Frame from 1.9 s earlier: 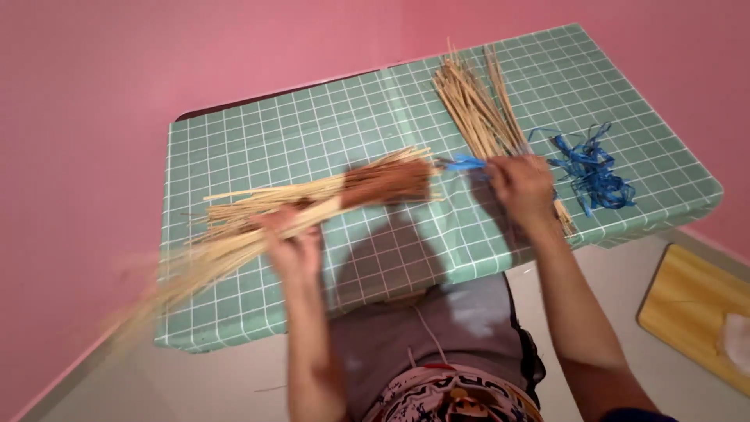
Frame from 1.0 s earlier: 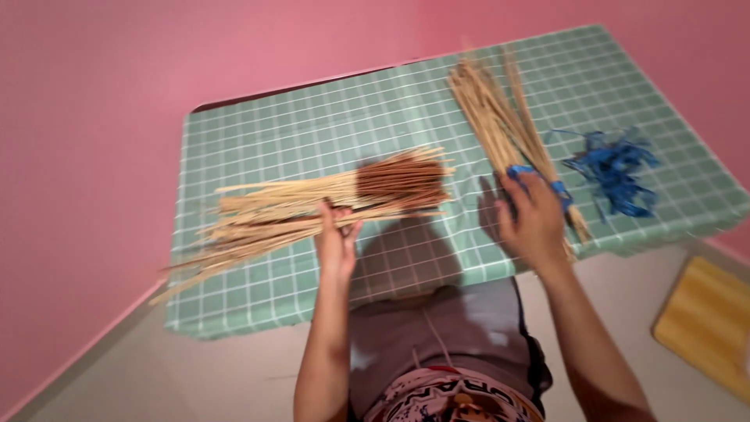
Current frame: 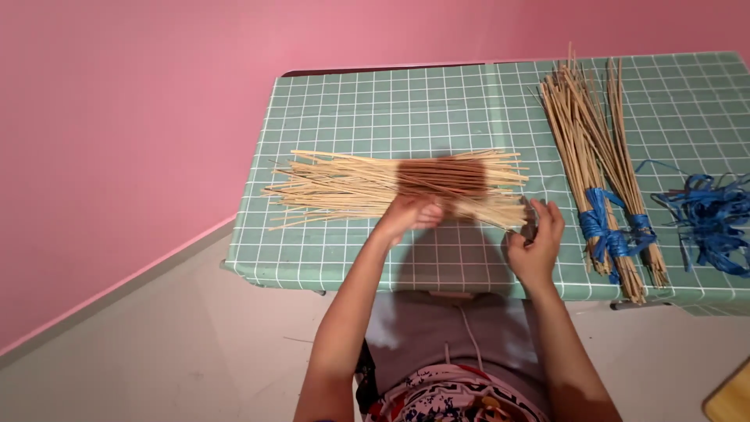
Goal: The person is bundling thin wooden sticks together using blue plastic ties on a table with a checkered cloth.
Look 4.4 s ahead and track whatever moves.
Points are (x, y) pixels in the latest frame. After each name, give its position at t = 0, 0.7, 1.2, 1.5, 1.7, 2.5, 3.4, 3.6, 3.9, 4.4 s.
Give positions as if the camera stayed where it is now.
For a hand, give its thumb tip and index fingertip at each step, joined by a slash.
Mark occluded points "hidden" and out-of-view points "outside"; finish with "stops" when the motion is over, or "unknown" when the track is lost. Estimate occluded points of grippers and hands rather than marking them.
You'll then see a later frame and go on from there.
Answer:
bundle of wooden sticks: (577, 173) (577, 173) (577, 173) (578, 166) (565, 171) (405, 194) (362, 209) (335, 202) (364, 209) (387, 205)
blue plastic tie: (592, 223) (592, 223) (592, 223) (608, 208) (595, 213) (483, 199) (580, 169) (682, 172) outside hidden
left hand: (436, 196)/(441, 208) (429, 169)/(433, 183) (427, 188)/(425, 207) (426, 194)/(423, 217) (420, 198)/(418, 220) (440, 198)/(443, 199) (389, 187)/(396, 199) (344, 183)/(351, 205) (377, 191)/(381, 211) (427, 200)/(426, 203)
right hand: (518, 238)/(531, 203) (514, 235)/(527, 206) (584, 212)/(599, 219) (569, 218)/(592, 213) (558, 216)/(577, 217) (477, 225)/(477, 209) (545, 199)/(555, 192) (632, 194)/(655, 185) (722, 190)/(745, 199) (495, 235)/(495, 223)

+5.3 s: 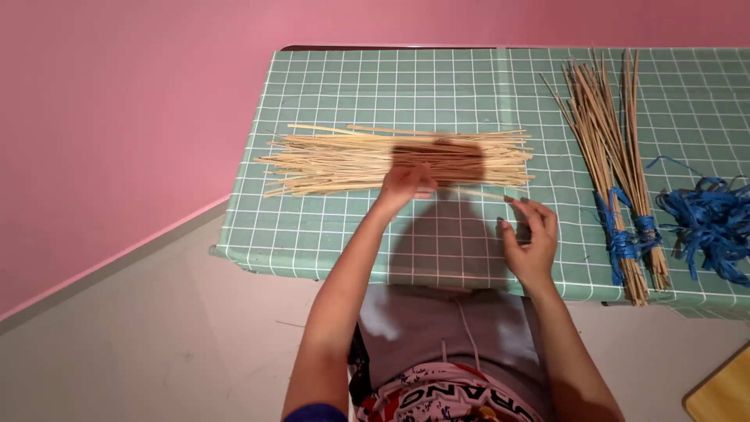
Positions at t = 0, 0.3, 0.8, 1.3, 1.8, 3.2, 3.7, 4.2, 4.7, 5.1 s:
bundle of wooden sticks: (606, 184) (606, 184) (606, 184) (602, 187) (526, 170) (360, 200) (380, 194) (396, 196) hidden hidden
blue plastic tie: (620, 240) (620, 240) (620, 240) (605, 213) (554, 227) (710, 185) hidden hidden hidden hidden
left hand: (428, 164)/(433, 176) (433, 169)/(432, 191) (445, 192)/(428, 206) (457, 215)/(440, 230) (470, 214)/(466, 224) (356, 174)/(381, 198) (390, 170)/(408, 190) (422, 195)/(428, 212) (426, 175)/(435, 191) (418, 154)/(427, 173)
right hand: (504, 224)/(514, 204) (505, 224)/(515, 203) (608, 213)/(618, 226) (596, 228)/(614, 232) (549, 239)/(565, 231) (701, 177)/(740, 181) (602, 215)/(635, 190) (489, 223)/(484, 208) (489, 227)/(492, 196) (489, 228)/(486, 200)

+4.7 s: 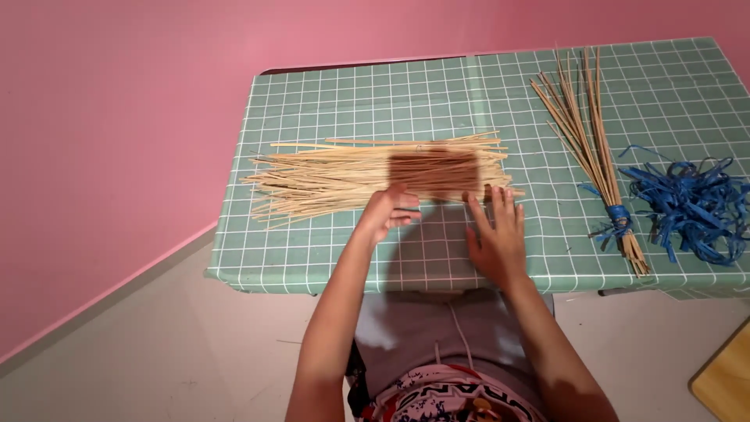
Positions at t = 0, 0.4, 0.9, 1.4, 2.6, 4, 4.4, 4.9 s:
bundle of wooden sticks: (602, 171) (602, 171) (602, 171) (602, 171) (603, 156) (341, 197) (331, 197) (356, 190)
blue plastic tie: (618, 218) (618, 218) (618, 218) (618, 218) (609, 204) (473, 187) (556, 174) (622, 179)
pile of loose wooden sticks: (382, 176) (380, 161) (377, 152) stops
left hand: (404, 182)/(416, 198) (397, 163)/(408, 180) (389, 154)/(403, 169) (403, 169)/(411, 199) (427, 205)/(420, 225) (368, 173)/(384, 193) (335, 176)/(354, 191) (389, 180)/(397, 178)
right hand: (470, 228)/(469, 197) (470, 229)/(463, 201) (469, 230)/(464, 202) (468, 229)/(465, 204) (605, 208)/(620, 206) (466, 191)/(468, 180) (544, 173)/(569, 163) (609, 174)/(660, 154)

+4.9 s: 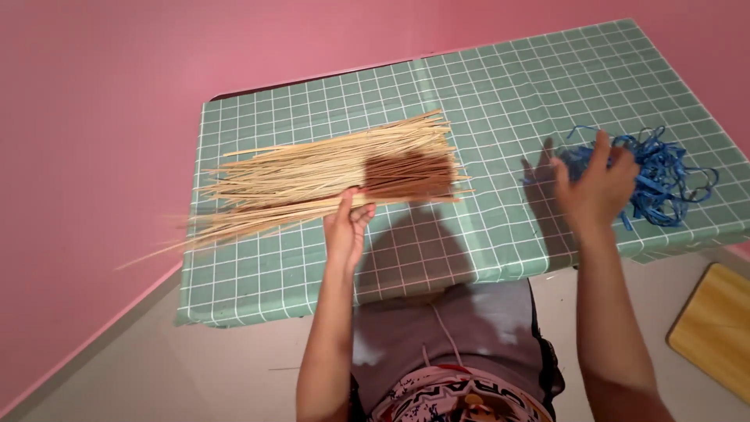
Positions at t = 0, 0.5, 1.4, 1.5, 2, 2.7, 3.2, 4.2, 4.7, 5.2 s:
bundle of wooden sticks: (319, 209) (336, 212) hidden hidden hidden hidden hidden hidden hidden hidden
blue plastic tie: (570, 162) (557, 178) hidden hidden hidden hidden hidden hidden hidden hidden
left hand: (350, 194)/(359, 190) (381, 198)/(382, 209) (343, 178)/(357, 193) (342, 175)/(355, 191) (362, 187)/(370, 191) (361, 192)/(375, 213) (369, 196)/(373, 221) (371, 200)/(369, 223) (375, 206)/(375, 212) (367, 194)/(374, 190)
right hand: (556, 158)/(598, 135) (485, 208)/(500, 183) (485, 208)/(492, 189) (485, 208)/(492, 189) (482, 211)/(490, 190) (483, 211)/(490, 190) (426, 182)/(427, 178) (462, 156)/(459, 151) (503, 149)/(487, 145) (470, 172)/(467, 173)

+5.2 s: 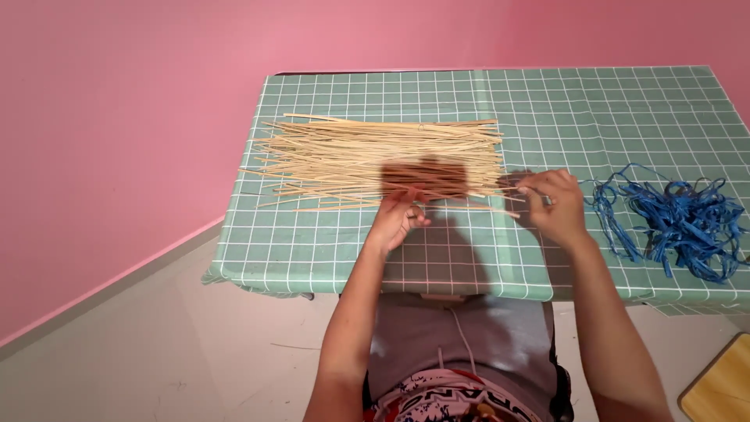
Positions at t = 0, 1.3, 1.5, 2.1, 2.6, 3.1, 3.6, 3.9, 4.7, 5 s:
green checkered tablecloth: (492, 179) (492, 179) (492, 179) (486, 192) (489, 195) (501, 202) stops
small bunch of thin sticks: hidden hidden hidden hidden hidden hidden (419, 208) (393, 214) (370, 239) (369, 235)
left hand: (413, 190)/(420, 188) (398, 162)/(403, 172) (352, 118)/(355, 119) (322, 101)/(312, 89) (331, 112)/(324, 111) (382, 157)/(396, 172) (396, 217)/(420, 239) (397, 222)/(411, 236) (378, 217)/(404, 215) (376, 215)/(403, 214)
right hand: (521, 188)/(517, 188) (557, 145)/(564, 132) (570, 125)/(581, 111) (574, 96)/(591, 92) (570, 113)/(594, 109) (501, 180)/(503, 169) (480, 234)/(481, 227) (504, 228)/(503, 229) (495, 208)/(484, 200) (479, 208)/(477, 202)

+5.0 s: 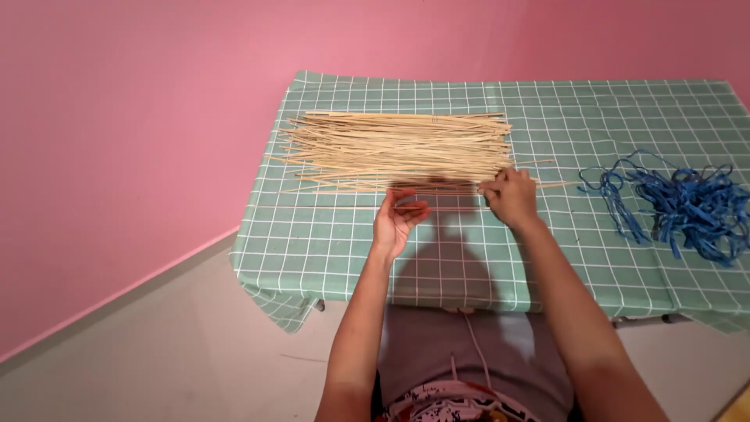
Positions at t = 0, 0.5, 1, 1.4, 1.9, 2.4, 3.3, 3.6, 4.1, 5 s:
left hand: (388, 189)/(412, 189) (391, 187)/(416, 186) (396, 188)/(419, 189) (387, 187)/(415, 190) (393, 188)/(421, 193) (395, 188)/(423, 195) (398, 188)/(425, 200) (399, 191)/(422, 204) (394, 190)/(416, 202) (404, 194)/(420, 194)
right hand: (484, 189)/(482, 184) (496, 177)/(495, 178) (422, 204)/(422, 203) (493, 208)/(522, 193) (499, 206)/(518, 206) (500, 207)/(509, 205) (491, 204)/(497, 208) (487, 209)/(494, 210) (482, 192)/(477, 188) (440, 207)/(438, 204)

